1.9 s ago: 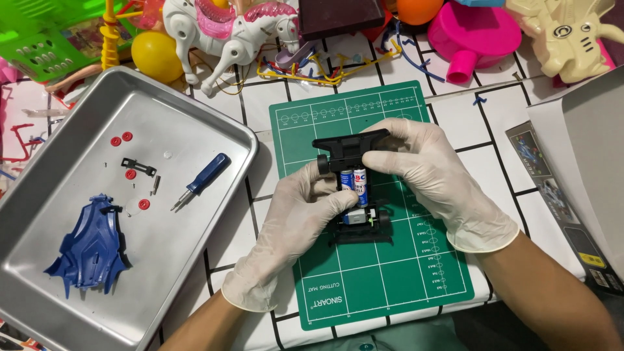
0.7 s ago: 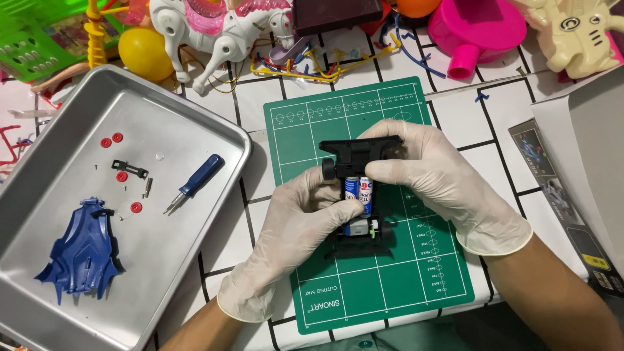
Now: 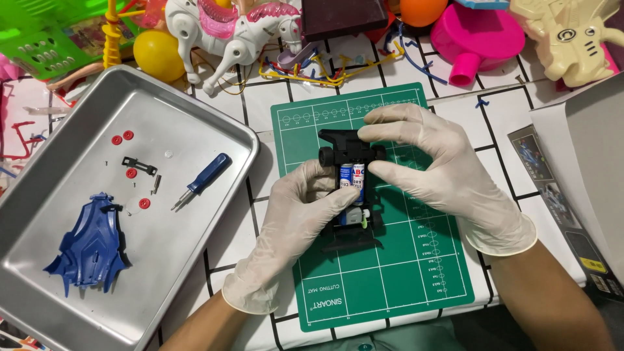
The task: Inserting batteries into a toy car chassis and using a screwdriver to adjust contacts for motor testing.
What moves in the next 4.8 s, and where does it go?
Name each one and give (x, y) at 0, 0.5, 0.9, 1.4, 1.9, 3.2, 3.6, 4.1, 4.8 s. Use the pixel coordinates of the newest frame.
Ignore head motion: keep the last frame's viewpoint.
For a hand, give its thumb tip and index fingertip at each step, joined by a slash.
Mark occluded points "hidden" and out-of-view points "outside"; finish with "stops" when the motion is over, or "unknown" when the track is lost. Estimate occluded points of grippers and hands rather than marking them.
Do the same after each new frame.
black toy car chassis: (352, 188) (347, 185) (346, 181) (348, 186) (347, 184) (344, 175) (349, 184) (347, 194) (343, 180)
blue and white AA battery: (346, 179) (343, 176) (341, 176) (346, 179) (344, 177) (389, 146) hidden hidden hidden
blue and white AA battery: (359, 182) (355, 175) (354, 178) (358, 177) (356, 176) (351, 168) (354, 179) (362, 193) (381, 143)
left hand: (356, 191)/(349, 169) (353, 187)/(347, 169) (336, 172)/(347, 161) (344, 185)/(357, 171) (342, 181)/(353, 170) (333, 174)/(341, 154) (337, 174)/(350, 160) (342, 179)/(354, 170) (334, 174)/(337, 162)
right hand: (371, 166)/(362, 136) (353, 169)/(347, 138) (345, 194)/(341, 148) (350, 194)/(348, 154) (351, 191)/(346, 155) (395, 133)/(389, 114) (368, 192)/(342, 172) (359, 195)/(351, 183) (385, 149)/(368, 131)

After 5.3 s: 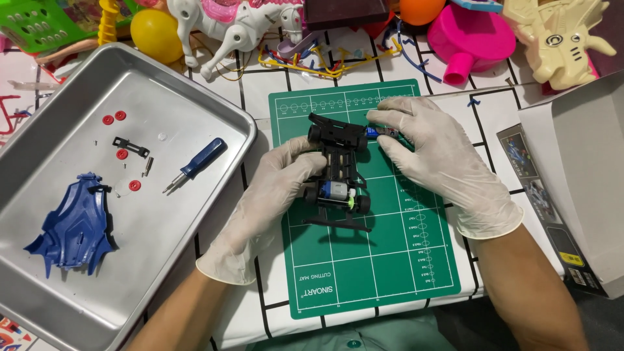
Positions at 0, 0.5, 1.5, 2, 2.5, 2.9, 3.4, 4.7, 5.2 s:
black toy car chassis: (338, 173) (343, 176) (322, 158) (291, 146) (327, 179) (340, 182) (340, 182) stops
blue-handled screwdriver: (196, 165) (196, 165) (196, 165) (189, 172) (393, 135) (392, 138) (384, 142) (380, 144) (379, 146)
left hand: (335, 164)/(340, 147) (331, 170)/(334, 147) (305, 150)/(315, 148) (250, 158)/(277, 154) (309, 158)/(340, 151) (326, 160)/(352, 152) (324, 163)/(344, 169) (326, 167)/(341, 162) (327, 167)/(342, 161)
right hand: (383, 137)/(368, 117) (348, 153)/(341, 139) (362, 128)/(349, 118) (199, 171)/(191, 151) (384, 137)/(359, 108) (387, 142)/(362, 130) (378, 146)/(353, 134) (395, 144)/(351, 134) (394, 144)/(351, 135)

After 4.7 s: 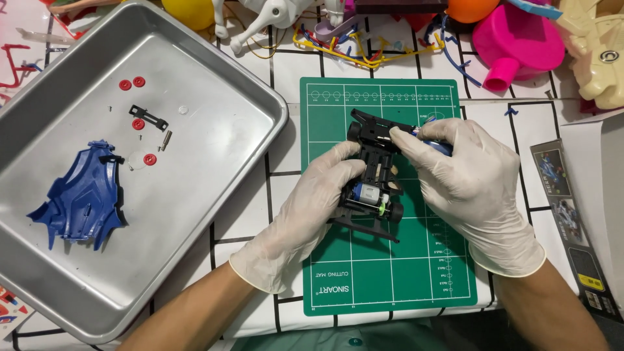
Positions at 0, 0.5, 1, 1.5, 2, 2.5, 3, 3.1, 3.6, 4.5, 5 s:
black toy car chassis: (374, 174) (375, 174) (376, 175) (374, 173) (376, 168) (375, 165) (377, 163) (377, 164) (372, 160) (366, 159) (344, 139)
blue-handled screwdriver: (421, 144) (420, 145) (421, 146) (429, 147) (412, 149) (393, 147) (398, 146) (398, 145) (414, 145) (426, 143) (425, 174)
left hand: (363, 162)/(377, 158) (364, 162)/(379, 157) (365, 163)/(377, 161) (364, 162)/(378, 159) (365, 158)/(376, 148) (367, 158)/(376, 136) (370, 156)/(382, 133) (371, 156)/(382, 133) (363, 148)/(375, 142) (356, 139)/(373, 129) (332, 125)/(354, 117)
right hand: (435, 145)/(394, 130) (434, 145)/(393, 131) (441, 142)/(390, 130) (442, 138)/(398, 130) (411, 140)/(386, 130) (400, 146)/(387, 126) (403, 145)/(390, 125) (403, 145)/(391, 125) (416, 142)/(408, 125) (421, 140)/(414, 124) (407, 179)/(395, 163)

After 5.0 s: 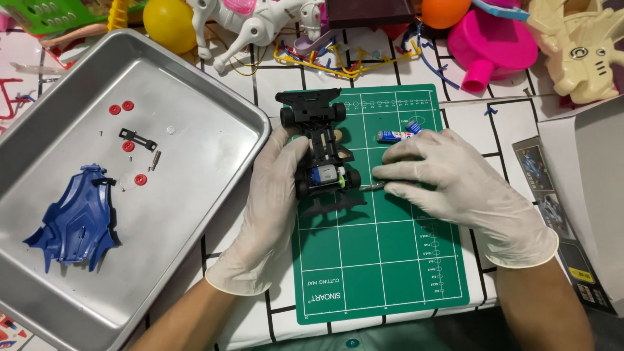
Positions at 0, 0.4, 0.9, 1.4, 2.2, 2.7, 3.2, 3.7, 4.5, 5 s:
black toy car chassis: (322, 150) (329, 152) (350, 167) (363, 174) (363, 177) (365, 177) (362, 180) (365, 183) (372, 183) (372, 182)
blue and white AA battery: (395, 137) (396, 138) (408, 140) (384, 163) (377, 178) (371, 191) (363, 191) (371, 189) (406, 167) (383, 180)
blue-handled screwdriver: (392, 181) (409, 175) (409, 175) (409, 175) (409, 175) hidden hidden hidden hidden hidden
left hand: (308, 138)/(330, 128) (313, 141)/(333, 129) (334, 152)/(364, 161) (349, 158)/(374, 167) (350, 157)/(381, 150) (351, 157)/(382, 144) (346, 164)/(376, 163) (350, 159)/(386, 159) (352, 156)/(379, 173) (358, 158)/(391, 168)
right hand: (390, 183)/(377, 169) (398, 149)/(396, 123) (412, 146)/(415, 122) (388, 159)/(394, 148) (385, 172)/(389, 154) (376, 183)/(376, 171) (365, 181)/(365, 169) (378, 209)/(369, 184) (433, 167)/(425, 158) (404, 174)/(398, 170)

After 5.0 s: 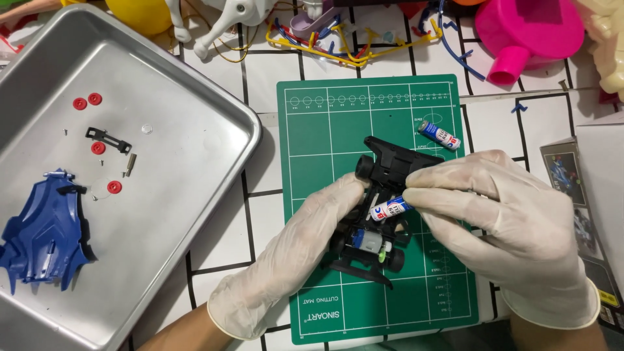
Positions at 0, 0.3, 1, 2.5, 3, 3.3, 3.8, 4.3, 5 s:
black toy car chassis: (378, 210) (376, 210) (374, 207) (377, 213) (380, 209) (383, 197) (384, 197) (348, 177) (357, 190)
blue and white AA battery: (440, 136) (440, 136) (440, 136) (440, 136) (440, 136) (440, 136) (440, 136) (440, 136) (424, 175)
blue and white AA battery: (392, 208) (384, 212) (375, 205) (371, 212) (376, 201) (379, 180) (380, 181) (338, 164) (348, 177)
left hand: (363, 182)/(402, 191) (360, 182)/(402, 172) (362, 189)/(401, 179) (359, 188)/(382, 211) (365, 193)/(399, 179) (365, 194)/(378, 157) (374, 206)/(380, 160) (345, 173)/(357, 157) (350, 183)/(366, 168)
right hand: (417, 199)/(411, 196) (414, 194)/(395, 195) (369, 214)/(383, 184) (384, 219)/(367, 213) (375, 216)/(370, 203) (392, 204)/(376, 197) (405, 201)/(378, 198) (454, 146)/(455, 116) (426, 187)/(424, 138)

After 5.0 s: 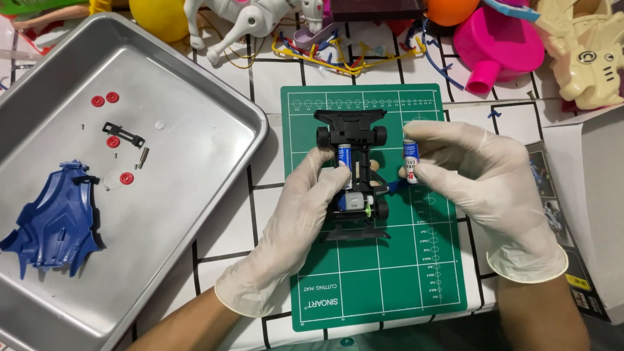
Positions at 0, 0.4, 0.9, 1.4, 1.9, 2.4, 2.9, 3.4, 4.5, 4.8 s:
black toy car chassis: (353, 175) (354, 177) (358, 176) (358, 173) (355, 171) (353, 170) (372, 191) (373, 194) (374, 198) (375, 199)
blue and white AA battery: (411, 162) (409, 165) (395, 161) (373, 168) (362, 163) (358, 165) (381, 185) (381, 187) stops
blue and white AA battery: (344, 164) (346, 168) (349, 169) (351, 169) (348, 166) (344, 167) (366, 185) (367, 187) stops
left hand: (346, 167)/(360, 156) (347, 167)/(353, 166) (352, 169)/(359, 146) (353, 172)/(361, 146) (350, 166)/(356, 139) (361, 174)/(357, 147) (384, 197)/(385, 169) (382, 198)/(384, 172) (387, 203)/(389, 174) (388, 203)/(389, 175)
right hand: (414, 172)/(410, 129) (410, 172)/(417, 141) (400, 170)/(415, 150) (377, 194)/(385, 184) (379, 187)/(369, 178) (386, 188)/(367, 176) (403, 161)/(393, 117) (392, 164)/(383, 129) (394, 166)/(377, 129) (393, 167)/(376, 128)

